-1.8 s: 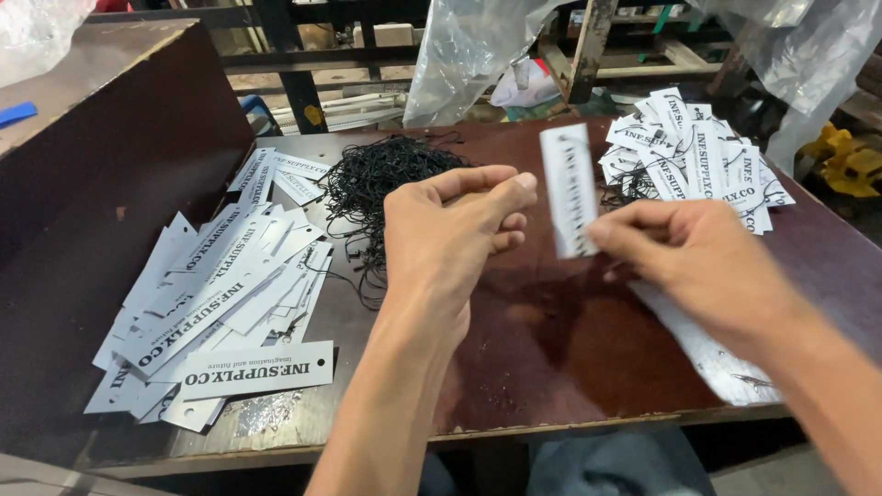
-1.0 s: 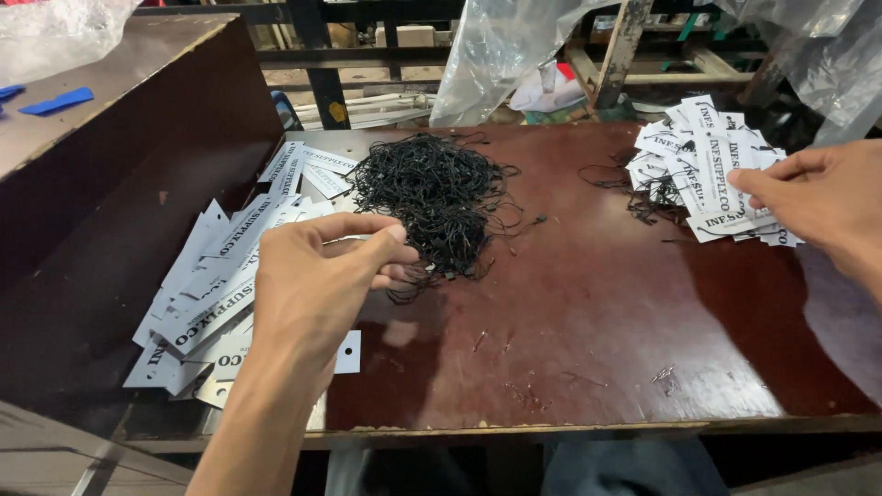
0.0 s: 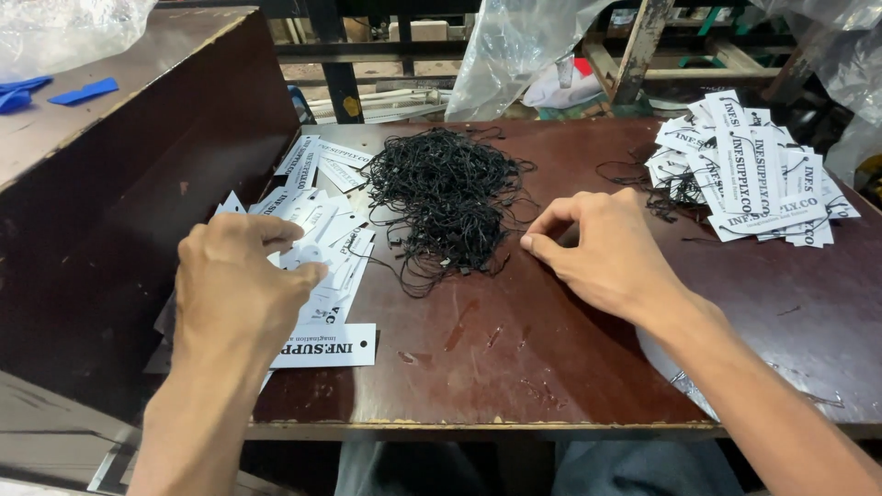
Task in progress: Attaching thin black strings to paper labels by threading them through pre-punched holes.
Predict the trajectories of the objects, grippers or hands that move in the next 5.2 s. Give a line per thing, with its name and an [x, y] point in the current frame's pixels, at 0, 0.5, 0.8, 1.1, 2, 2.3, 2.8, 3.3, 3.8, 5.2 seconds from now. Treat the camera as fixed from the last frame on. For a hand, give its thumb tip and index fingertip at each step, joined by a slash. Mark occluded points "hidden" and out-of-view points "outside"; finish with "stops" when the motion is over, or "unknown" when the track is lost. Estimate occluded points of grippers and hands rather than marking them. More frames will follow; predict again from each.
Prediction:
white printed paper label: hidden hidden hidden hidden [457, 292] [476, 298] [490, 305] [498, 308] [500, 306] [482, 272]
thin black string: [517, 231] [522, 228] [526, 228] [513, 228] [496, 244] [505, 246] [504, 243] hidden hidden [464, 226]
left hand: [323, 272]/[295, 232] [328, 257]/[300, 215] [343, 230]/[309, 193] [387, 234]/[356, 210] [476, 210]/[481, 238] [486, 232]/[487, 240] [495, 241]/[497, 243] [496, 243]/[498, 247] [492, 239]/[494, 246] [465, 219]/[475, 232]
right hand: [520, 237]/[528, 256] [538, 226]/[536, 236] [545, 222]/[525, 223] [527, 229]/[516, 227] [498, 242]/[481, 229] [494, 252]/[490, 244] [498, 246]/[505, 202] [500, 245]/[510, 205] [500, 244]/[514, 204] [486, 286]/[487, 300]

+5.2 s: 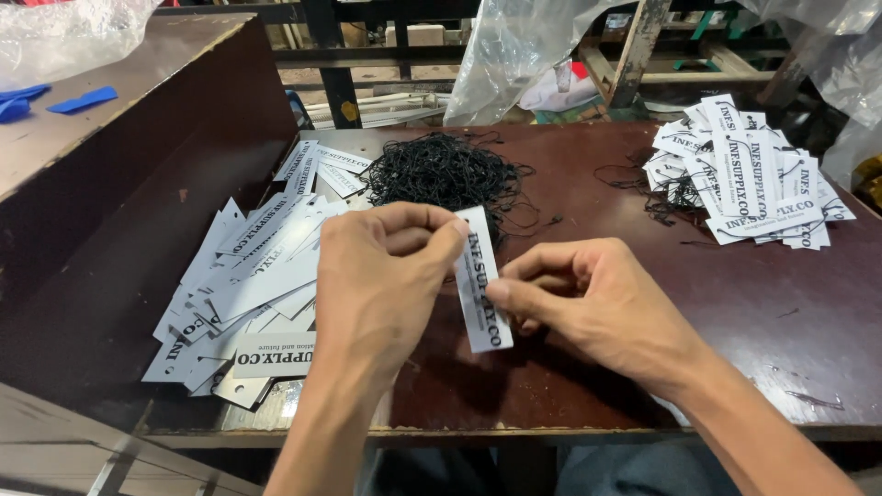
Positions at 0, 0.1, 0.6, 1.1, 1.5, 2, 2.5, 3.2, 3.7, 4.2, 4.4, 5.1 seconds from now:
white printed paper label: [482, 280] [475, 265] [495, 230] [525, 205] [557, 193] [567, 203] [599, 191] [773, 123] [774, 147] [759, 165] stops
thin black string: [464, 234] [461, 242] [463, 179] [495, 155] [533, 143] [543, 153] [571, 143] [728, 100] [735, 132] [723, 145] hidden hidden
left hand: [465, 227]/[475, 241] [458, 213]/[468, 229] [413, 189]/[428, 204] [395, 187]/[410, 202] [395, 203]/[405, 211] [357, 209]/[367, 216] [373, 200]/[377, 212] [557, 224]/[553, 226] [423, 222]/[420, 218] [247, 255]/[248, 269] [253, 298]/[257, 281] [273, 253]/[277, 245]
right hand: [487, 294]/[487, 307] [481, 305]/[493, 318] [511, 267]/[516, 283] [543, 246]/[541, 247] [570, 233]/[567, 236] [578, 241]/[581, 250] [618, 229]/[614, 222] [780, 165]/[779, 160] [788, 161]/[796, 161] [777, 154]/[785, 156] [693, 185]/[694, 190] [532, 276]/[531, 276]

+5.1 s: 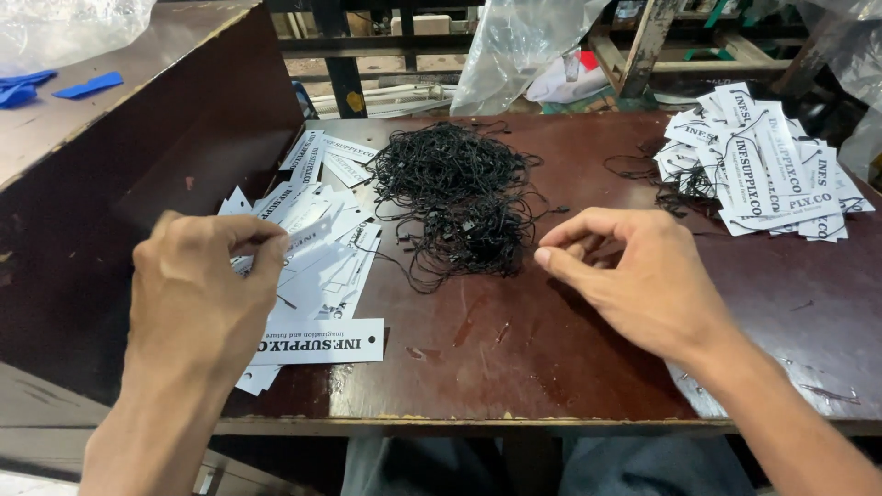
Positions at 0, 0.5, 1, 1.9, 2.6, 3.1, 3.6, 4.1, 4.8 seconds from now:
white printed paper label: [303, 244] [320, 256] [304, 277] [318, 284] [405, 268] [472, 271] [480, 281] [478, 293] [481, 293]
thin black string: hidden hidden hidden [407, 253] [484, 205] [509, 232] [512, 230] [496, 238] [498, 237]
tangled bunch of black strings: [470, 236] [470, 236] [441, 225] [447, 220] [485, 231] stops
left hand: [278, 239]/[282, 231] [306, 250]/[318, 257] [277, 279]/[297, 251] [301, 266]/[315, 259] [410, 220]/[418, 227] [487, 209]/[495, 220] [499, 219]/[499, 237] [490, 239]/[499, 262] [493, 237]/[503, 248]
right hand: [539, 263]/[538, 264] [558, 229]/[552, 220] [467, 239]/[464, 227] [422, 240]/[427, 236] [482, 208]/[489, 199] [495, 227]/[500, 232] [499, 225]/[486, 234] [492, 235]/[489, 257] [494, 228]/[500, 260]

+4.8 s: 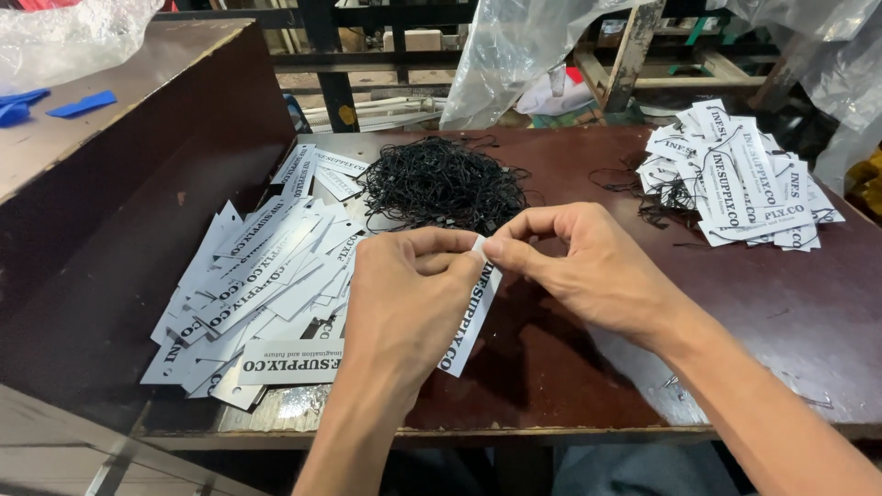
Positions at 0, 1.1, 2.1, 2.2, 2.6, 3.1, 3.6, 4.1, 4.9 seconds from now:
white printed paper label: [470, 306] [412, 278] [394, 255] [394, 251] [396, 252] [407, 236] [417, 203] [388, 202] [317, 221]
thin black string: [487, 251] [470, 223] [461, 214] [462, 213] [470, 208] [488, 199] [505, 177] [439, 212] [389, 191]
tangled bunch of black strings: [473, 245] [473, 245] [467, 257] [466, 258] [462, 260] [463, 259] [463, 254] [454, 250] [444, 242]
left hand: [481, 251]/[491, 262] [399, 232]/[409, 226] [384, 200]/[386, 199] [385, 197]/[389, 198] [383, 201]/[389, 201] [390, 187]/[397, 193] [399, 153]/[406, 161] [402, 145]/[371, 126] [347, 151]/[323, 124]
right hand: [482, 242]/[489, 273] [518, 227]/[514, 234] [524, 231]/[515, 236] [523, 234]/[514, 239] [549, 223]/[538, 229] [584, 207]/[569, 214] [612, 191]/[594, 195] [487, 277]/[482, 292] [461, 204]/[455, 203]

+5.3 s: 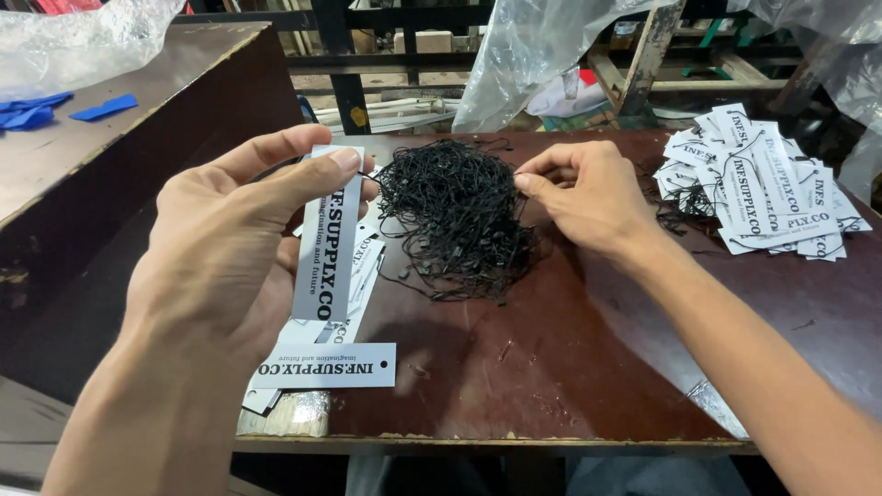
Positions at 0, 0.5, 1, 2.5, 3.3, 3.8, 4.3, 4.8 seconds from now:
white printed paper label: [328, 234] [415, 265] [427, 243] [768, 174] [765, 188] stops
thin black string: [393, 196] [427, 214] [453, 235] [728, 174] hidden hidden hidden hidden
thin black string: hidden hidden hidden hidden [443, 284] [443, 268] [480, 276] [592, 233]
left hand: [354, 158]/[328, 136] [421, 193]/[397, 186] [413, 173]/[398, 173] [317, 224]/[324, 238] [392, 272]/[405, 268] [378, 270]/[413, 292] [461, 276]/[470, 292] [436, 273]/[444, 297]
right hand: [514, 182]/[511, 181] [422, 233]/[403, 216] [477, 253]/[470, 264] [766, 163]/[786, 167] [480, 273]/[473, 267] [473, 255]/[465, 243] [494, 272]/[486, 270] [596, 240]/[593, 240]

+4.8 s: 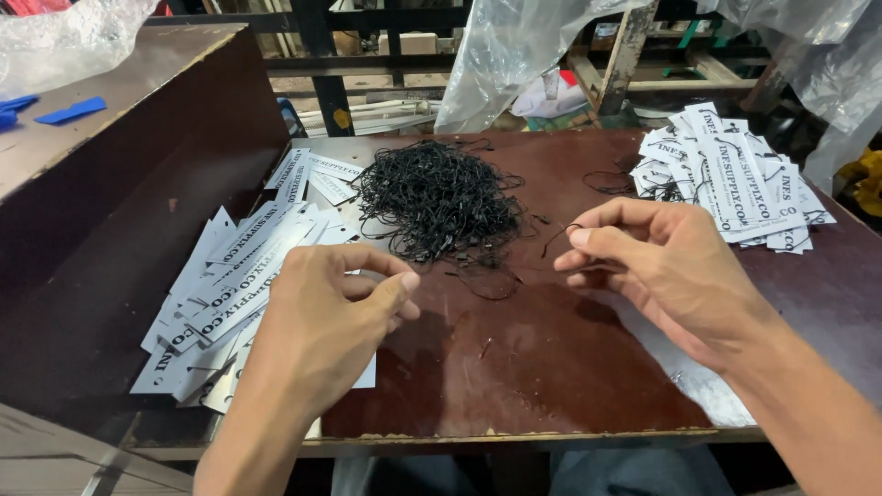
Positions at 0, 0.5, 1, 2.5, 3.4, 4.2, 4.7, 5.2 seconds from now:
white printed paper label: [365, 372] [365, 372] [365, 372] [476, 347] [483, 339] [425, 347] [466, 354] [495, 359]
thin black string: [566, 231] [597, 231] [604, 260] [554, 304] [558, 367] [541, 386] [557, 350] [555, 336]
left hand: [412, 274]/[420, 298] [419, 282]/[428, 304] [332, 268]/[326, 276] [487, 291]/[499, 269] [489, 270]/[494, 271] [430, 275]/[432, 279] [473, 279]/[479, 282] [508, 282]/[513, 285]
right hand: [571, 238]/[568, 238] [602, 235]/[606, 235] [607, 256]/[599, 258] [545, 271]/[539, 266] [543, 274]/[535, 273] [533, 373]/[544, 392] [525, 301]/[529, 321] [530, 289]/[534, 240]

